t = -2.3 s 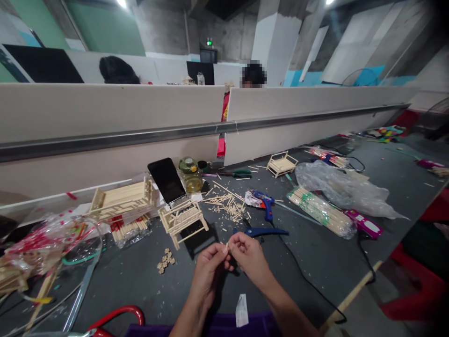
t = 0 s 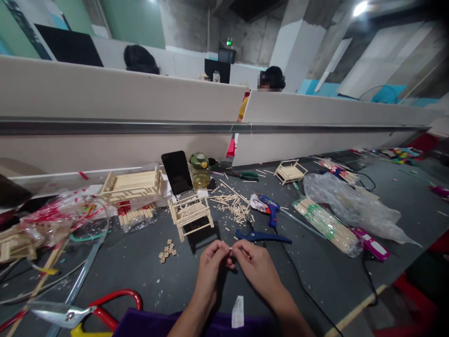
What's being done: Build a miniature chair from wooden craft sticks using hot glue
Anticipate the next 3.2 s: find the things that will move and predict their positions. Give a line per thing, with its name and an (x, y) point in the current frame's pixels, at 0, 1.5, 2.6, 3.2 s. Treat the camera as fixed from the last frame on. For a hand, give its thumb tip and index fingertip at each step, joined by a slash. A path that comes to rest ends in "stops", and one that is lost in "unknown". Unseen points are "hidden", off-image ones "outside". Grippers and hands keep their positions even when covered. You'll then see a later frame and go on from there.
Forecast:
short wooden stick piece: (231, 249) hidden hidden (218, 248)
left hand: (228, 245)/(229, 251) (232, 245)/(237, 245) (217, 241)/(219, 239) (218, 239)/(224, 239)
right hand: (237, 247)/(233, 255) (237, 249)/(229, 243) (241, 232)/(238, 234) (227, 239)/(225, 240)

